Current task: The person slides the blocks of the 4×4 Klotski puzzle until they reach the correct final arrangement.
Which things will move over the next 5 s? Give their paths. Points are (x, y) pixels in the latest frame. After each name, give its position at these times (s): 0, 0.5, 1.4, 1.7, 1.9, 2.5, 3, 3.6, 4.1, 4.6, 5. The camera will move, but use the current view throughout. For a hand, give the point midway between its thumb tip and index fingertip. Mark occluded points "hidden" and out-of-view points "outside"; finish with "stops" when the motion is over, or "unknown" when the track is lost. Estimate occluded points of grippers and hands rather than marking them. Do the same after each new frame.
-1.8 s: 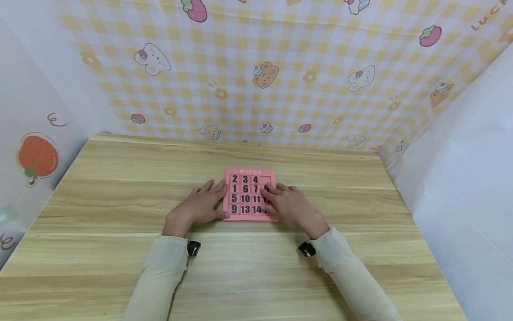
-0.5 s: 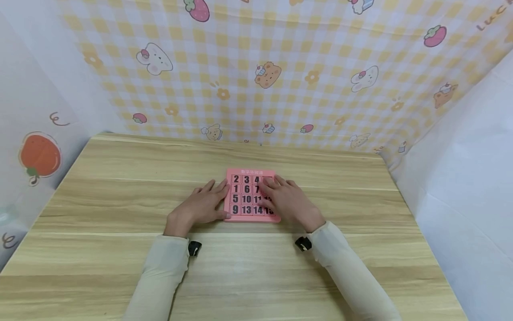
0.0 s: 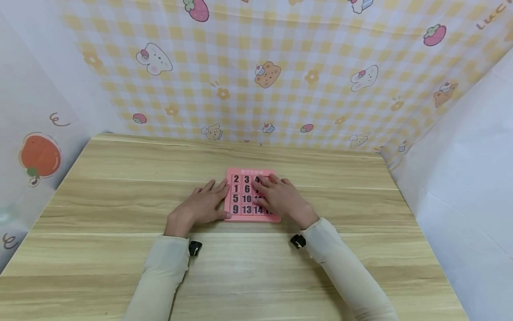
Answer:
right hand: (249, 192) (249, 192) (250, 192) (251, 192) (252, 192) (253, 191) (254, 191) (256, 191) stops

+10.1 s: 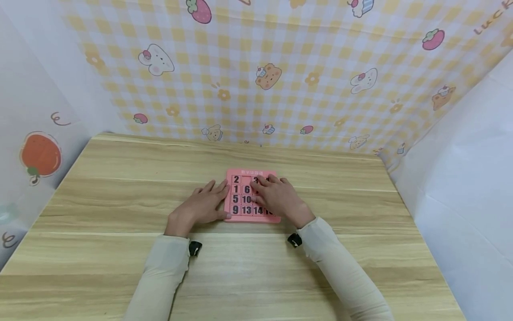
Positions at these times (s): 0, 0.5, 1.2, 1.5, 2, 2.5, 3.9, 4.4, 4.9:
right hand: (248, 191) (249, 190) (249, 191) (246, 191) (237, 192) (231, 192) stops

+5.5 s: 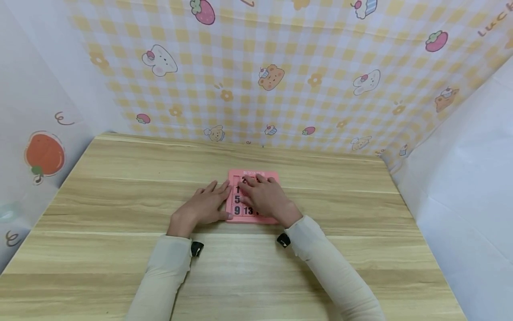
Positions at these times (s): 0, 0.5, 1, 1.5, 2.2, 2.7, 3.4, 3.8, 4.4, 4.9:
right hand: (236, 191) (237, 192) (239, 192) (240, 192) (237, 198) (234, 203) stops

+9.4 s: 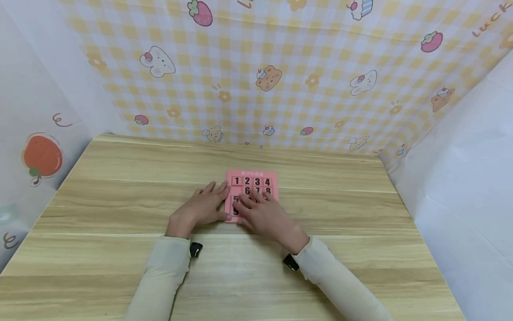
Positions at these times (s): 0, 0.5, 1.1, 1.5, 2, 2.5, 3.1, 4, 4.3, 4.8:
right hand: (232, 213) (232, 214) (232, 211) (232, 210) (232, 208) (232, 204) (232, 202) (242, 211) stops

